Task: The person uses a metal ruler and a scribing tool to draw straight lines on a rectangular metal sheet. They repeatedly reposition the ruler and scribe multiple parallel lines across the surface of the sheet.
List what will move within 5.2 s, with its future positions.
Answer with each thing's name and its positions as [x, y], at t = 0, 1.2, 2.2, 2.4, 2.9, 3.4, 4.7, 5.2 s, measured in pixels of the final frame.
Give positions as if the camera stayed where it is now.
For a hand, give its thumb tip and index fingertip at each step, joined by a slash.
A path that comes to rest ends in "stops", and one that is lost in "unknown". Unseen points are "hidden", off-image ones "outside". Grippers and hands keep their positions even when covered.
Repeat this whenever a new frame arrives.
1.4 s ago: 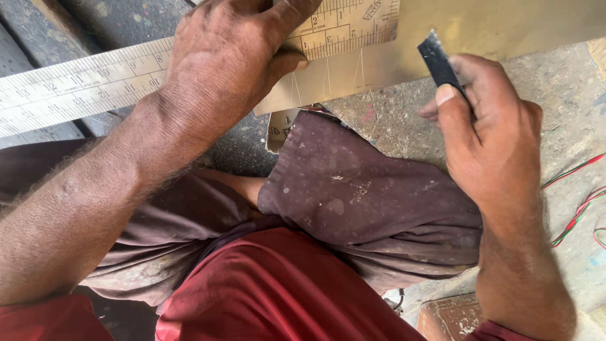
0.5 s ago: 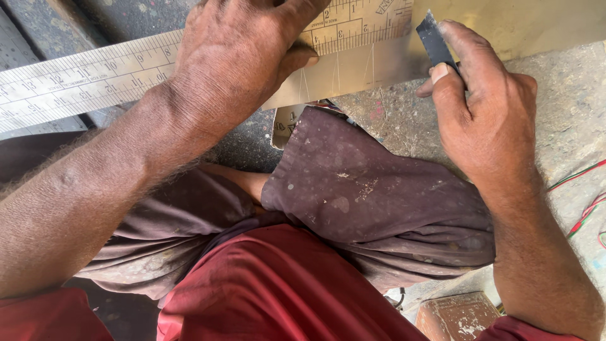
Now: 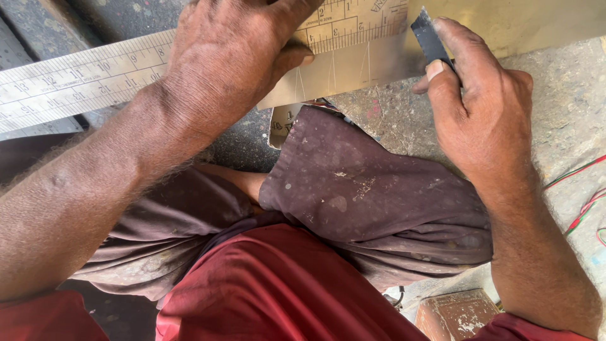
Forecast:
L-shaped steel square ruler: [137, 66] [119, 64] [126, 70] [132, 70] [132, 65] [140, 72] [134, 42] [135, 51]
dark flat scribing blade: [431, 43] [417, 39] [449, 82] [462, 75] [454, 68] [442, 56] [422, 21] [446, 79]
left hand: [310, 60]/outside [297, 54]/outside [308, 57]/outside [315, 54]/outside [308, 57]/outside [302, 66]/[317, 8] [303, 39]/outside [320, 49]/outside
right hand: [443, 68]/[444, 23] [430, 72]/[430, 39] [461, 104]/[458, 66] [470, 98]/[472, 62] [460, 93]/[462, 56] [452, 79]/[453, 37] [433, 40]/[432, 1] [465, 110]/[458, 71]

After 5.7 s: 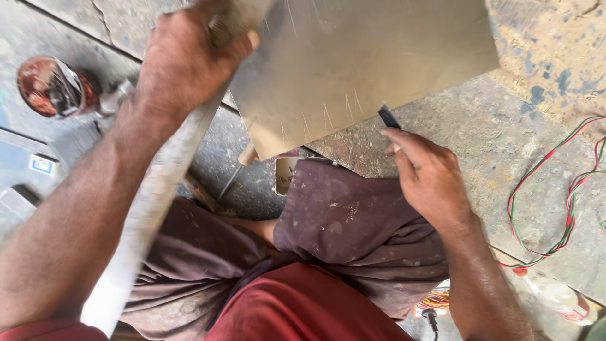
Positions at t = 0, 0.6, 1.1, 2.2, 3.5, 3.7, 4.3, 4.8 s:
L-shaped steel square ruler: [182, 147] [203, 88] [129, 81] [243, 47] outside outside [289, 1] [266, 78]
dark flat scribing blade: [389, 119] [359, 164] [334, 179] [416, 264] [504, 219] [519, 159] [480, 113] [456, 117]
rectangular metal sheet: [355, 47] [355, 47] [355, 47] [370, 56] [224, 102] [244, 107] [253, 75] [268, 66]
left hand: [252, 42]/[229, 4] outside outside [272, 112]/[250, 100] [230, 189]/[229, 174] [247, 202]/[246, 183] [291, 172]/[298, 171] [192, 174]/[182, 164]
right hand: [400, 149]/[389, 129] [355, 195]/[351, 171] [285, 239]/[322, 185] [376, 298]/[406, 266] [453, 256]/[486, 220] [479, 199]/[513, 160] [451, 166]/[472, 124] [445, 172]/[452, 127]

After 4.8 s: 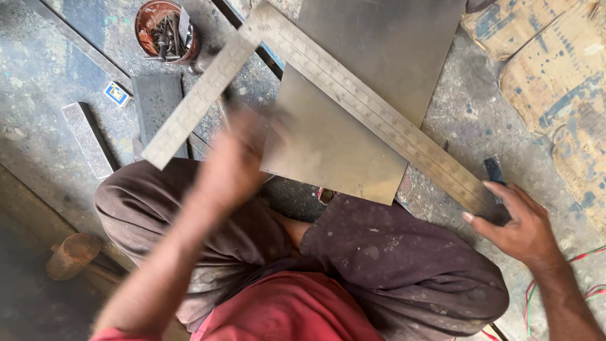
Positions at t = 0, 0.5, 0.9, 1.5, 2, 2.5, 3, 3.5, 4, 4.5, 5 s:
L-shaped steel square ruler: [343, 85] [377, 114] [384, 117] [390, 111] [385, 118] [383, 117] [381, 117] [381, 114] [385, 115] [387, 115] [386, 122]
dark flat scribing blade: [495, 175] [554, 142] [470, 128] [468, 109] [442, 114] [444, 116] [447, 115] [448, 113] [450, 117] [456, 118] [453, 122]
left hand: [272, 141]/[269, 129] [276, 99]/[270, 101] [290, 78]/[269, 87] [288, 78]/[279, 97] [281, 94]/[283, 104] [280, 94]/[279, 111] [277, 96]/[279, 112] [276, 93]/[277, 110] [282, 90]/[279, 115] [284, 91]/[282, 114] [284, 102]/[282, 122]
right hand: [469, 218]/[488, 182] [510, 190]/[530, 150] [439, 170]/[459, 136] [433, 150]/[451, 120] [413, 148]/[428, 119] [413, 146]/[428, 120] [415, 145]/[429, 121] [415, 143]/[430, 120] [419, 147]/[432, 125] [423, 148]/[437, 125] [421, 153]/[433, 129]

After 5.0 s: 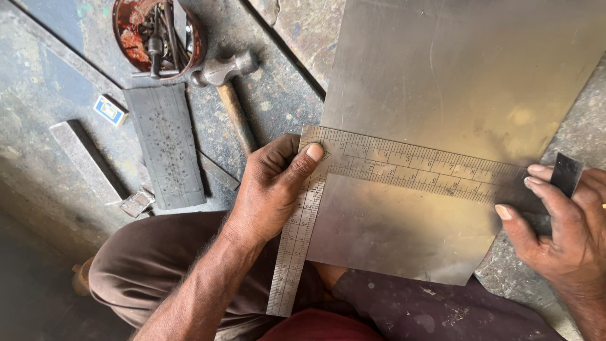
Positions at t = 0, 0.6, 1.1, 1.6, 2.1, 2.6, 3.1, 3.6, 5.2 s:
L-shaped steel square ruler: [464, 178] [453, 183] [454, 184] [450, 183] [456, 195] [429, 225] outside [429, 331] [464, 237]
dark flat scribing blade: [565, 176] [552, 184] [540, 184] [524, 191] [518, 199] [487, 219] outside [495, 330] hidden
rectangular metal sheet: [450, 116] [450, 116] [450, 116] [450, 116] [450, 116] [406, 168] [313, 337] [398, 306] [479, 185]
left hand: [318, 150]/[314, 171] [308, 157]/[305, 177] [305, 155]/[308, 165] [312, 138]/[314, 140] [319, 142]/[310, 152] [289, 174]/[290, 168] outside/[231, 291] [322, 311]/[307, 247] [365, 161]/[349, 170]
right hand: [501, 204]/[531, 183] [493, 210]/[522, 187] [489, 214]/[516, 190] [475, 215]/[503, 189] [475, 236]/[501, 207] [446, 252]/[475, 225] outside outside/[471, 302] unknown

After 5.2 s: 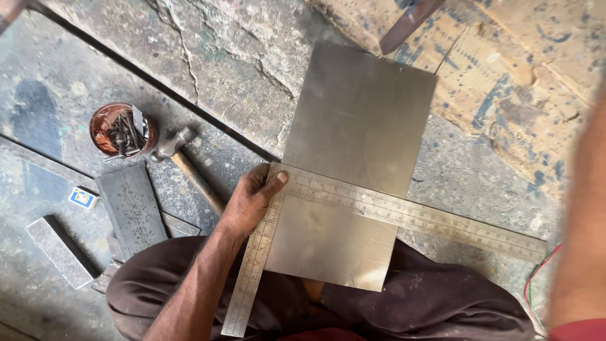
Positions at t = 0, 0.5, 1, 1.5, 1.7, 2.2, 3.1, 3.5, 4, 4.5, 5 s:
L-shaped steel square ruler: [371, 206] [373, 204] [373, 203] [374, 216] [377, 221] [380, 224] [380, 223] [380, 214] stops
dark flat scribing blade: hidden hidden hidden [447, 212] [456, 220] [453, 224] [447, 230] [434, 220] [436, 216] [438, 211] [441, 211]
rectangular metal sheet: [352, 161] [354, 159] [355, 154] [345, 150] stops
left hand: [286, 175]/[281, 188] [287, 173]/[284, 187] [284, 179]/[278, 194] [280, 193]/[281, 205] [281, 192]/[278, 205] [284, 183]/[280, 182] [281, 184]/[274, 202] [281, 186]/[274, 195] [281, 186]/[275, 195] [279, 186]/[274, 196] [283, 187]/[279, 204]

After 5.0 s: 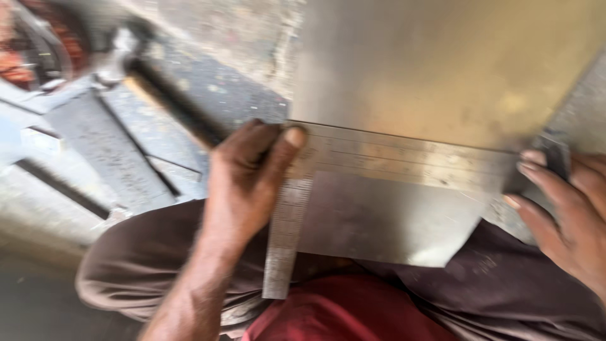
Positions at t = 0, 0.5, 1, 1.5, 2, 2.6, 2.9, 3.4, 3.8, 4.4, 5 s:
L-shaped steel square ruler: [454, 166] [452, 165] [442, 165] [464, 164] [453, 166] [451, 165] [453, 162] [390, 147] [370, 145] [418, 151] [461, 158]
dark flat scribing blade: [557, 158] [562, 157] [570, 156] [579, 155] [570, 159] [542, 159] [549, 150] [350, 107] [311, 102] [390, 113] [541, 123]
left hand: [296, 139]/[292, 157] [304, 137]/[297, 153] [308, 136]/[305, 147] [312, 143]/[303, 133] [309, 145]/[301, 133] [304, 139]/[291, 148] [305, 133]/[297, 146] [312, 123]/[292, 148] [317, 120]/[309, 135] [311, 119]/[292, 141] [300, 119]/[284, 140]

